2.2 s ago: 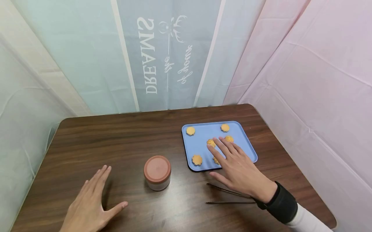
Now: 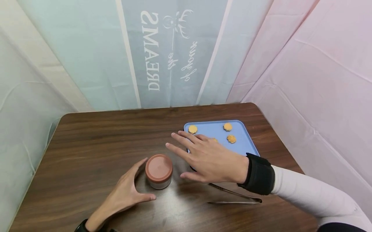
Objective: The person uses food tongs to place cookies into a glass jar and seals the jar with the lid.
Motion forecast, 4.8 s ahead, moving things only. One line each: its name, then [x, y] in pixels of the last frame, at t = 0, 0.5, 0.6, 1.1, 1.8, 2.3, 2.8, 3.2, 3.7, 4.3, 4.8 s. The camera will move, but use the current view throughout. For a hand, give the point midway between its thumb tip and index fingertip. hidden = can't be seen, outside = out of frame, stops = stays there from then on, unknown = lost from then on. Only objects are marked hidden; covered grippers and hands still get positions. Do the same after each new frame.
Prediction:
left hand: [153, 179] [157, 178] [158, 177] [160, 177] [162, 174] [165, 174] [165, 173] [165, 174] stops
right hand: [176, 162] [165, 166] [163, 167] [156, 171] [151, 178] [152, 180] [153, 180] [156, 182] [157, 183] [152, 181] [150, 176]

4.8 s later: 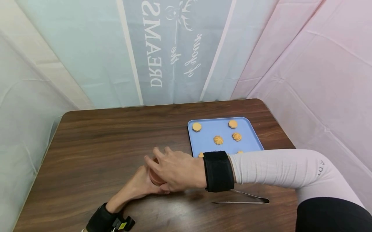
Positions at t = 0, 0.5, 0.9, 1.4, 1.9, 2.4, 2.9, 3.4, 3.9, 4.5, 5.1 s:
round reddish-brown jar lid: [160, 172] [160, 172] [161, 171] [160, 172] [160, 172] [159, 173] [160, 172] [160, 172] [160, 171] [171, 168] [194, 175]
right hand: [152, 176] [156, 181] [161, 183] [163, 183] [150, 179] [155, 177] [160, 181] [162, 181] [164, 181] [173, 175] [198, 182]

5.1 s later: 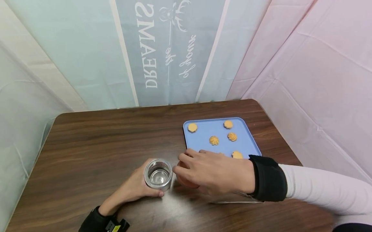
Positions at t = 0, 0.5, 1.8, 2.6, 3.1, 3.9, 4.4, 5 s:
round reddish-brown jar lid: [188, 175] [192, 190] [191, 200] stops
right hand: [193, 182] [191, 200] [188, 211] [189, 212] [188, 212] [197, 201] [210, 192] [230, 189]

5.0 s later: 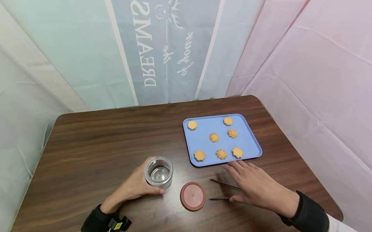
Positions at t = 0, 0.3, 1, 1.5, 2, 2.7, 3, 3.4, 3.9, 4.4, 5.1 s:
left hand: [165, 177] [165, 177] [165, 178] [166, 178] [165, 177] [165, 177] [165, 177] [163, 176] [162, 175] [157, 172] [148, 163]
right hand: [230, 185] [234, 188] [235, 195] [234, 195] [235, 196] [236, 197] [236, 197] [235, 196] [235, 196] [235, 195] [237, 193]

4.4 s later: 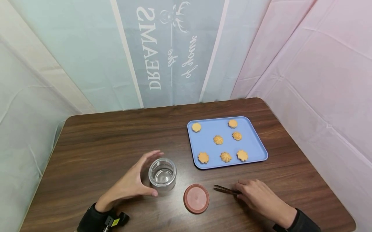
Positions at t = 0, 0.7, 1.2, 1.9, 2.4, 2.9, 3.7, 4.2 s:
metal food tongs: [241, 193] [241, 191] [242, 183] [238, 177] [231, 176] [223, 175] [212, 177] [204, 178]
left hand: [161, 174] [152, 164] [152, 166] [153, 167] [162, 167] [169, 168] [181, 174] [188, 180]
right hand: [240, 198] [241, 196] [242, 187] [238, 182] [228, 179] [222, 179] [211, 179] [205, 180]

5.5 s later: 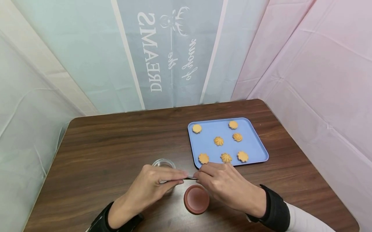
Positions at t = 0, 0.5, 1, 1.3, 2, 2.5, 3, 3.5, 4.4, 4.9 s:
metal food tongs: [192, 179] [191, 177] [187, 174] [179, 169] [172, 167] [174, 170] [176, 170] [176, 170] [213, 137] [230, 126]
left hand: [187, 182] [185, 181] [182, 178] [171, 175] [162, 172] [165, 175] [167, 174] [170, 174] [154, 164] [164, 174]
right hand: [199, 181] [197, 180] [191, 175] [195, 165] [192, 164] [186, 170] [190, 174] [196, 175] [221, 145] [234, 131]

